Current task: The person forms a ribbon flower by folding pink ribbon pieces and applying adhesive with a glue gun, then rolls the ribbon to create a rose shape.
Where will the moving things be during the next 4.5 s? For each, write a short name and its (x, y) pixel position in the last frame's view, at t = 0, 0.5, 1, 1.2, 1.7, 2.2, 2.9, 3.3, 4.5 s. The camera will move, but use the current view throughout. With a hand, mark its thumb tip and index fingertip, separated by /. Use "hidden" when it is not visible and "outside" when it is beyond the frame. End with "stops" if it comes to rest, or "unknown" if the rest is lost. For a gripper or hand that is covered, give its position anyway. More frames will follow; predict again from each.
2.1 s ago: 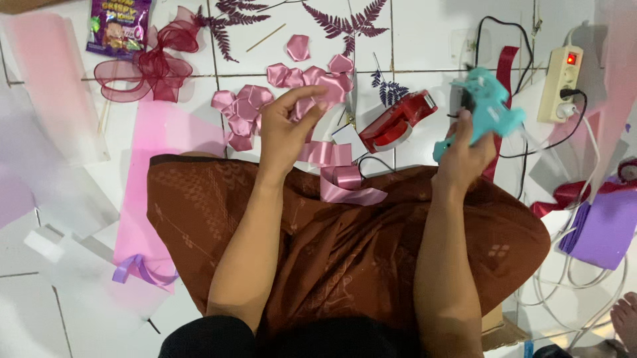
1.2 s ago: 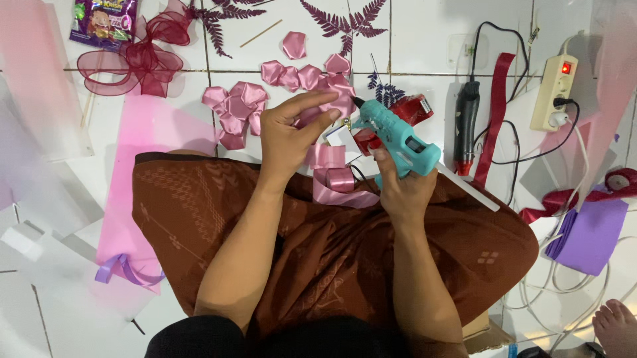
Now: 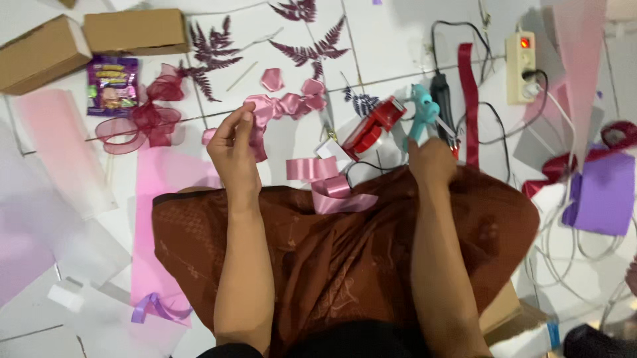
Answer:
chain of glued pink satin petals: (259, 116) (257, 114) (287, 110) (309, 120) (335, 136) (331, 140) (342, 148) (346, 148) (343, 158)
folded pink satin petal: (315, 103) (309, 105) (372, 148) (369, 141) (388, 136) (367, 145) (374, 143) (369, 143) (350, 154)
folded pink satin petal: hidden hidden (353, 145) (351, 158) stops
left hand: (252, 112)/(248, 101) (258, 114)/(249, 104) (293, 110)/(287, 100) (321, 125)/(312, 109) (342, 139)/(341, 123) (342, 141)/(339, 124) (357, 148)/(357, 133) (363, 155)/(358, 138) (342, 167)/(339, 155)
right hand: (409, 144)/(423, 156) (322, 116)/(319, 105) (415, 133)/(397, 142) (378, 145)/(384, 136) (385, 142)/(381, 132) (369, 152)/(376, 139) (374, 146)/(391, 136) (367, 148)/(384, 141) (347, 164)/(346, 153)

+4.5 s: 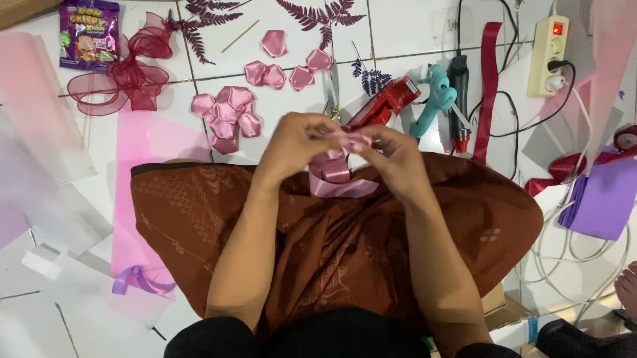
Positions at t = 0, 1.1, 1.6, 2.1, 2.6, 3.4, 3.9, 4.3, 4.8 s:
turquoise hot glue gun: (438, 95) (470, 93) (390, 132) (384, 138) (443, 94) stops
chain of glued pink satin petals: (346, 141) (313, 115) (320, 112) (316, 109) (298, 98) (248, 92) (291, 91) (340, 130) (351, 136)
folded pink satin petal: (355, 142) (355, 142) (355, 142) (355, 142) (355, 142) (319, 118) (410, 130) (396, 141) (387, 137)
left hand: (345, 151)/(343, 137) (320, 118)/(320, 100) (329, 120)/(327, 96) (329, 116)/(328, 92) (309, 103)/(303, 82) (262, 95)/(250, 78) (304, 105)/(294, 84) (347, 138)/(355, 116) (363, 146)/(366, 124)
right hand: (351, 148)/(351, 136) (452, 95)/(451, 111) (373, 135)/(372, 149) (372, 146)/(379, 158) (433, 92)/(436, 97) (312, 119)/(318, 114) (408, 131)/(418, 137) (397, 141)/(399, 141) (391, 139)/(400, 130)

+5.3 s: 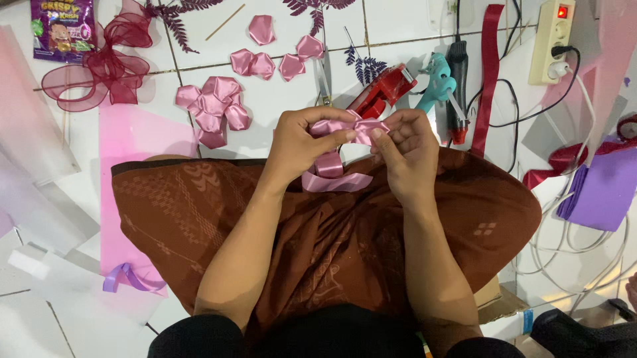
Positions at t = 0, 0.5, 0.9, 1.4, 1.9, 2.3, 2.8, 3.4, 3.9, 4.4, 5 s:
turquoise hot glue gun: (438, 85) (438, 85) (438, 85) (438, 85) (438, 85) (438, 85) (438, 85) (434, 82) (453, 100) (387, 130) (383, 136)
chain of glued pink satin petals: (343, 129) (348, 129) (349, 135) (353, 130) (354, 133) (375, 119) (405, 155) (296, 113) (288, 110) (307, 111) (299, 108)
folded pink satin petal: (371, 131) (374, 134) (371, 141) (384, 141) hidden hidden hidden hidden hidden hidden hidden
left hand: (358, 140)/(356, 119) (360, 140)/(345, 88) (358, 138)/(356, 128) (356, 143)/(352, 119) (326, 125)/(334, 129) (314, 134)/(319, 156) (311, 149)/(306, 104) (297, 122)/(285, 124) (298, 118)/(290, 108) (318, 124)/(312, 98) (311, 121)/(303, 96)
right hand: (376, 129)/(388, 123) (358, 135)/(362, 130) (352, 138)/(352, 131) (361, 135)/(368, 125) (379, 120)/(383, 117) (412, 112)/(414, 115) (406, 153)/(413, 143) (407, 96)/(431, 91) (438, 104)/(425, 105) (373, 137)/(378, 148) (369, 141)/(379, 155)

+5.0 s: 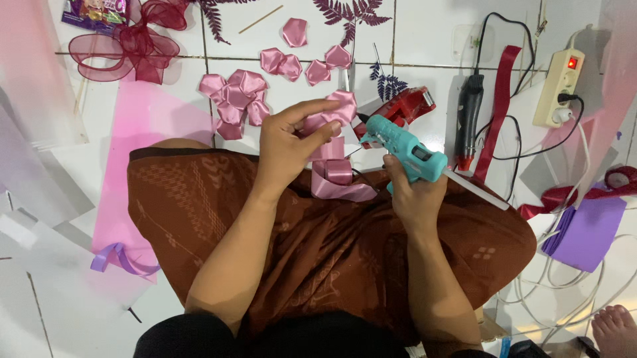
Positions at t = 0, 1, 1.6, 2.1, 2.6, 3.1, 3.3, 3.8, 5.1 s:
turquoise hot glue gun: (403, 151) (460, 126) stops
chain of glued pink satin petals: (332, 113) (321, 118) (353, 123) (350, 117) (343, 124) (344, 131) (345, 134) (347, 136) (349, 144)
left hand: (341, 127)/(340, 102) (317, 108)/(299, 80) (328, 103)/(317, 101) (328, 101)/(324, 86) (335, 108)/(334, 94) (336, 108)/(342, 97) (334, 111)/(339, 101) (344, 124)/(352, 109) (344, 133)/(354, 122)
right hand: (388, 154)/(396, 169) (373, 149)/(386, 130) (379, 126)/(390, 123) (378, 106)/(380, 99) (367, 117)/(366, 111) (359, 128)/(353, 121) (363, 130)/(353, 123) (363, 125)/(359, 126) (364, 129)/(363, 127)

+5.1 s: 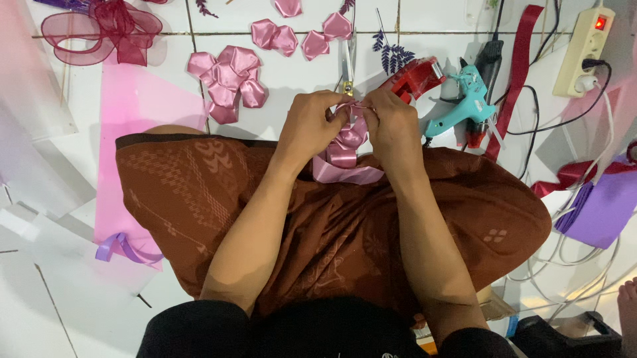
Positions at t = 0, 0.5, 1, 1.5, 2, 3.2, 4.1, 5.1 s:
chain of glued pink satin petals: (349, 124) (349, 125) (348, 128) (349, 132) (350, 124) (354, 114) (357, 113) (348, 97)
left hand: (345, 112)/(355, 100) (347, 122)/(354, 107) (350, 120)/(355, 109) (347, 128)/(359, 96) (350, 113)/(353, 97) (358, 105)/(360, 92) (349, 111)/(355, 94) (339, 90)/(340, 90)
right hand: (365, 107)/(365, 105) (366, 106)/(366, 105) (361, 110)/(362, 109) (359, 117)/(358, 113) (360, 107)/(364, 104) (366, 100)/(371, 93) (386, 109)/(375, 114) (375, 111)/(377, 111)

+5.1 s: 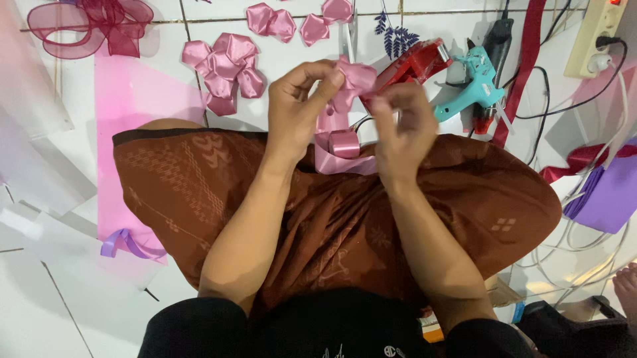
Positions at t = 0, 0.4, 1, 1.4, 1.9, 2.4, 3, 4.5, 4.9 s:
chain of glued pink satin petals: (350, 86) (363, 85) (342, 84) (347, 98) (351, 97) (349, 91) (351, 51) (323, 73) (323, 73)
left hand: (341, 77)/(341, 78) (358, 85)/(347, 84) (320, 67)/(320, 62) (309, 64)/(341, 63) (322, 67)/(356, 74) (350, 79)/(348, 63) (297, 53)/(294, 41) (243, 67)/(233, 43) (231, 49)/(231, 37)
right hand: (379, 99)/(381, 99) (363, 93)/(361, 96) (391, 79)/(401, 72) (366, 89)/(370, 98) (367, 91)/(368, 90) (364, 91)/(366, 95) (369, 51)/(368, 57) (354, 60)/(357, 70) (366, 65)/(368, 72)

